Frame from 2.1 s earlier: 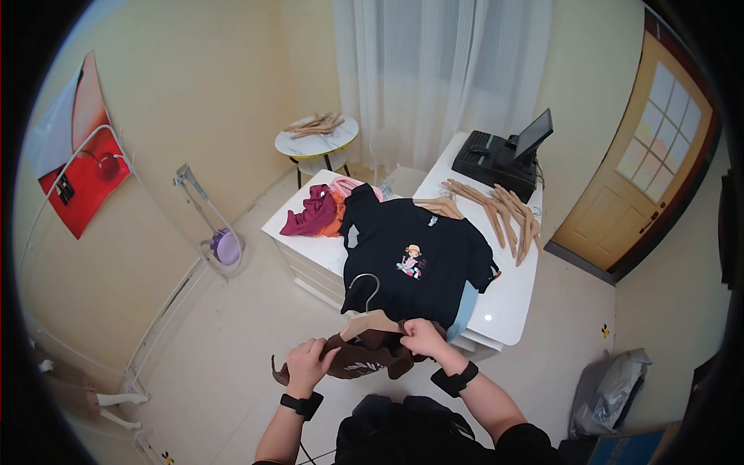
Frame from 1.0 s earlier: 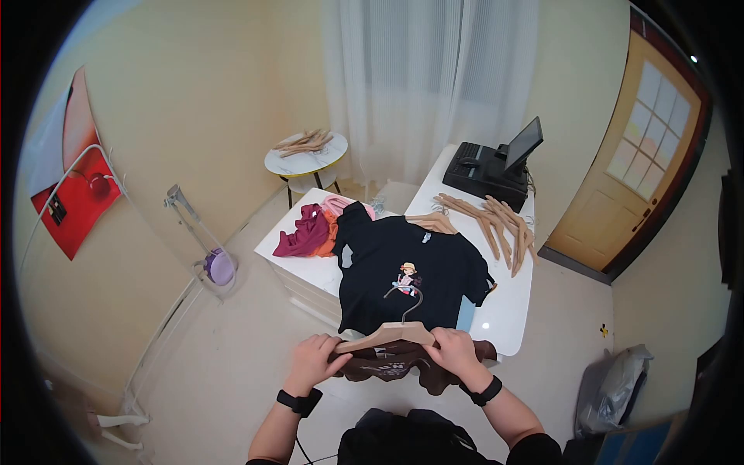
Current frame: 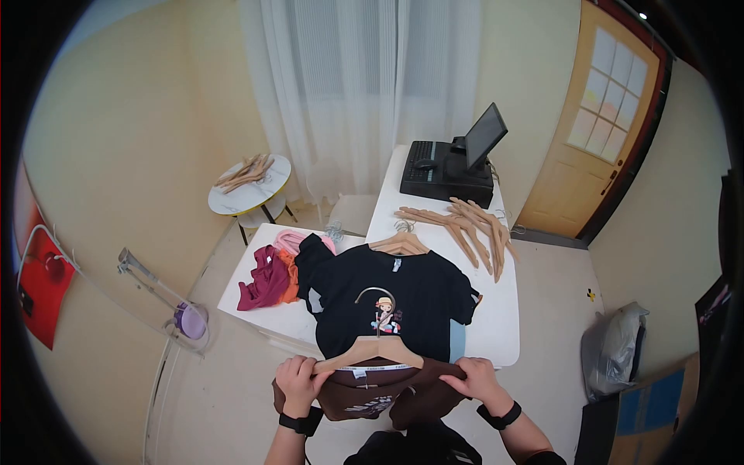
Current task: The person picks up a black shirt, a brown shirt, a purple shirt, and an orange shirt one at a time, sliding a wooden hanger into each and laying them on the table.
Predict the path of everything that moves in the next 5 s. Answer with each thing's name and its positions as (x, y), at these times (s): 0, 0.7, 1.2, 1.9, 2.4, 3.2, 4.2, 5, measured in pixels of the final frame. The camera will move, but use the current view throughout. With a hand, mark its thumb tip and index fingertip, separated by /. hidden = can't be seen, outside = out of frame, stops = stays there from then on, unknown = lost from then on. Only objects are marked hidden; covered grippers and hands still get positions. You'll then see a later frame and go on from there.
brown printed T-shirt: (374, 396) (407, 304) (401, 292) (395, 293) stops
wooden hanger: (378, 348) (405, 234) stops
purple printed T-shirt: (265, 279) (265, 279) (265, 279) (266, 272) (229, 245) (297, 302) (294, 354) (249, 327)
left hand: (335, 371)/(312, 364) (384, 242)/(375, 241) (360, 260)/(352, 251) (263, 269)/(262, 269) (224, 211)/(229, 217) (252, 287)/(247, 276) (270, 336)/(267, 335) (190, 307)/(185, 313)
right hand: (439, 379)/(459, 372) (440, 253)/(451, 255) (455, 265)/(457, 254) (394, 320)/(395, 314) (328, 294)/(333, 279) (302, 267)/(298, 263) (273, 355)/(276, 352) (281, 328)/(273, 315)

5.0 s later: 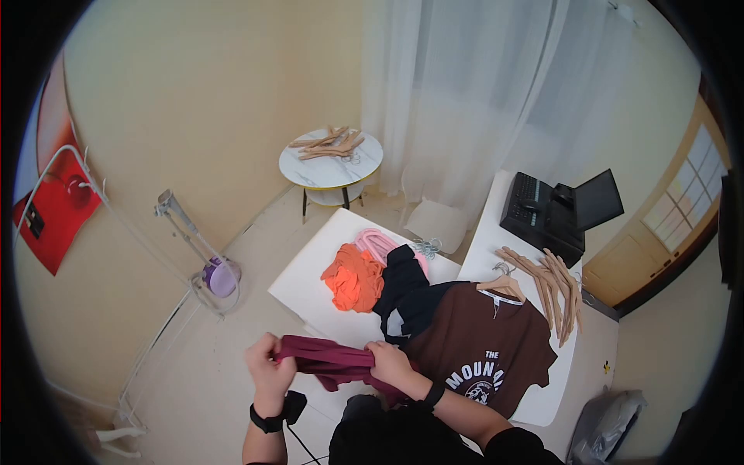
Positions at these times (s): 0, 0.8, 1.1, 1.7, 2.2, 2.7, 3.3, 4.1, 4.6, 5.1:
purple printed T-shirt: (337, 360) (418, 350) (434, 336) (443, 343) (419, 353) (384, 364) (326, 398) (380, 452) (323, 419) (332, 426)
wooden hanger: hidden (578, 287) (578, 287) (583, 285) (591, 285) (575, 340) (398, 388) (445, 371) (344, 382) (330, 369)
left hand: (283, 348)/(274, 356) (381, 335)/(389, 323) (406, 331)/(411, 317) (416, 347)/(411, 340) (381, 346)/(377, 344) (333, 334)/(331, 324) (336, 341)/(341, 317) (363, 386)/(337, 373) (282, 397)/(256, 390) (288, 399)/(274, 395)
right hand: (375, 366)/(366, 348) (467, 355)/(464, 349) (562, 338)/(562, 335) (569, 319)/(574, 320) (577, 328)/(578, 329) (571, 399)/(563, 409) (430, 441)/(440, 440) (419, 435)/(444, 430) (399, 377)/(403, 374) (432, 381)/(435, 389)

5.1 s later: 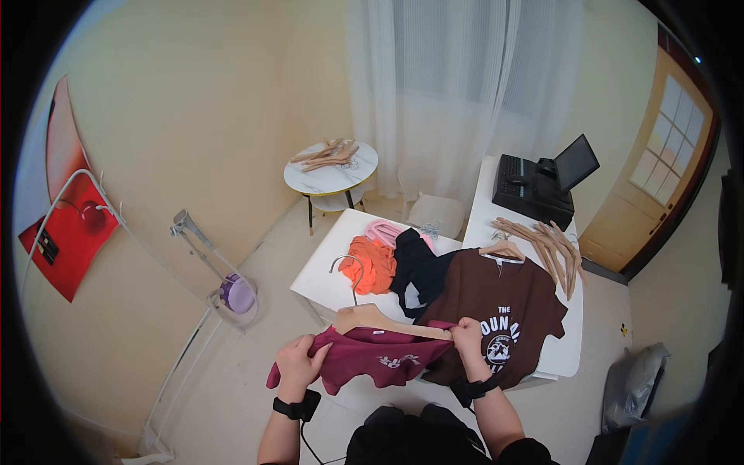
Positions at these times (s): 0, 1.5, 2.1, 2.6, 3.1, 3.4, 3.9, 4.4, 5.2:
purple printed T-shirt: (372, 358) (400, 353) (396, 342) (398, 337) (395, 336) (406, 328) (421, 320) (420, 308) (486, 365)
wooden hanger: (363, 317) (388, 319) (374, 305) (403, 304) (405, 297) (394, 282) (381, 285) (373, 275) (495, 318)
left hand: (329, 346)/(316, 345) (357, 345)/(347, 342) (337, 333)/(328, 320) (359, 328)/(348, 316) (356, 319)/(338, 309) (346, 311)/(327, 309) (332, 304)/(313, 298) (333, 296)/(315, 291) (412, 330)/(408, 320)
right hand: (453, 327)/(457, 332) (438, 351)/(449, 335) (447, 327)/(462, 316) (432, 324)/(445, 313) (438, 321)/(452, 310) (472, 309)/(489, 308) (534, 288)/(534, 295) (531, 314)/(533, 308) (546, 374)/(557, 377)

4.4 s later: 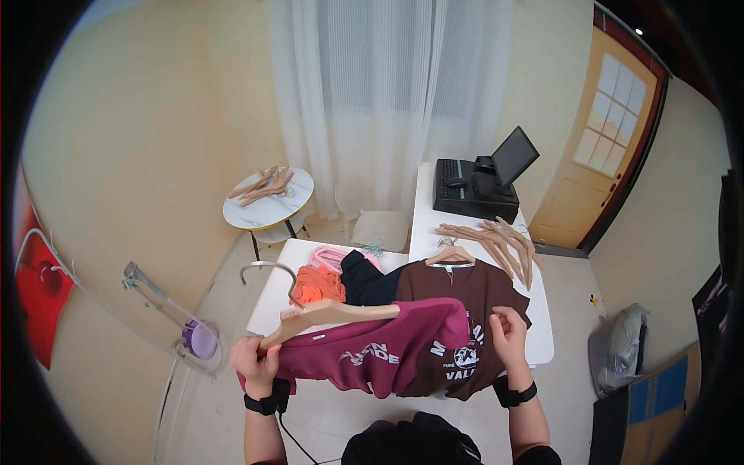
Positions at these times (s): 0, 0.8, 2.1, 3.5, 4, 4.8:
purple printed T-shirt: (363, 349) (428, 393) (453, 318) (448, 330) stops
wooden hanger: (316, 314) (435, 343) (453, 254) stops
black cartoon T-shirt: (360, 273) (360, 273) (360, 273) (397, 267) (367, 283) (345, 339)
left hand: (280, 342)/(263, 339) (366, 362)/(361, 352) (422, 267)/(412, 257) (361, 265)/(339, 240) (280, 235)/(290, 237) (339, 366)/(311, 345)
right hand: (488, 320)/(490, 315) (516, 379)/(529, 378) (494, 280)/(497, 268) (409, 277)/(411, 261) (442, 243)/(429, 246) (370, 313)/(357, 327)

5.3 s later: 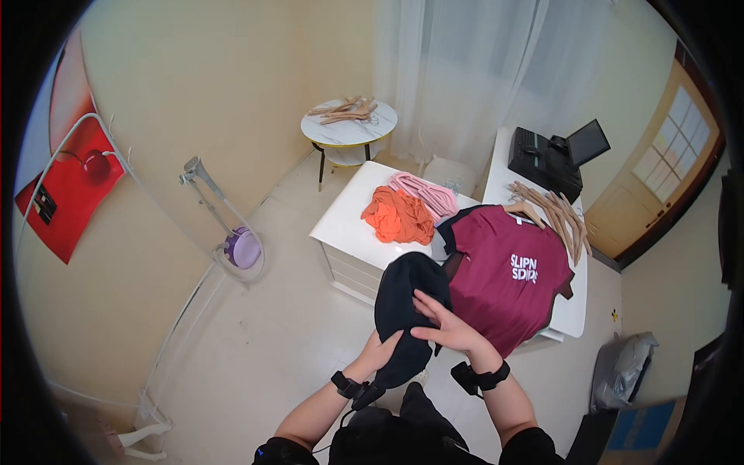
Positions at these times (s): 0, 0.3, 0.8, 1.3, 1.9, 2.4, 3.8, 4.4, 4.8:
black cartoon T-shirt: (407, 314) (383, 382) (455, 419) (526, 436) (513, 415) (517, 368) (536, 320) (529, 326) (517, 341)
wooden hanger: hidden hidden hidden hidden (587, 229) (587, 229) (586, 219) (615, 241) (597, 326)
left hand: (401, 330)/(404, 315) (392, 359)/(398, 359) (439, 429)/(434, 387) (523, 411)/(540, 396) (489, 391)/(496, 381) (500, 345)/(495, 340) (536, 327)/(534, 335) (523, 322)/(521, 314) (519, 316)/(517, 301)
right hand: (413, 333)/(415, 290) (399, 397)/(392, 383) (489, 424)/(487, 426) (555, 439)/(560, 433) (560, 423)/(560, 415) (548, 389)/(542, 385) (577, 241)/(576, 247) (614, 287)/(614, 287) (602, 362)/(604, 359)

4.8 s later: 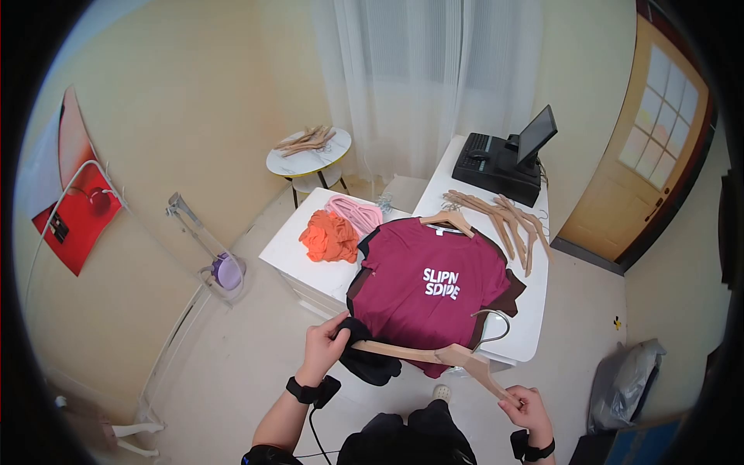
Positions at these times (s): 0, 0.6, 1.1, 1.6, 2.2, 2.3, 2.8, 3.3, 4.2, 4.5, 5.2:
black cartoon T-shirt: (370, 358) (328, 378) (338, 409) (334, 413) (325, 424) (328, 424) (330, 416) (336, 411) (361, 379) (398, 354) (437, 270)
wooden hanger: (465, 358) (385, 366) (402, 378) (390, 415) (320, 394) (316, 399) (314, 396) (332, 389) (360, 345) (389, 318) (447, 210)
left hand: (344, 329)/(345, 313) (351, 371)/(345, 349) (346, 381)/(319, 372) (339, 413)/(312, 408) (282, 422)/(261, 423) (282, 421)/(264, 423) (288, 415)/(272, 415) (320, 405)/(306, 404) (318, 362)/(305, 351) (352, 336)/(338, 328) (419, 232)/(416, 215)
right hand: (498, 404)/(504, 401) (412, 408)/(418, 403) (464, 395)/(477, 390) (373, 375)/(368, 360) (390, 372)/(395, 371) (400, 368)/(406, 366) (411, 361)/(415, 359) (359, 393)/(371, 389) (415, 368)/(431, 366) (450, 355)/(462, 345) (481, 238)/(489, 239)

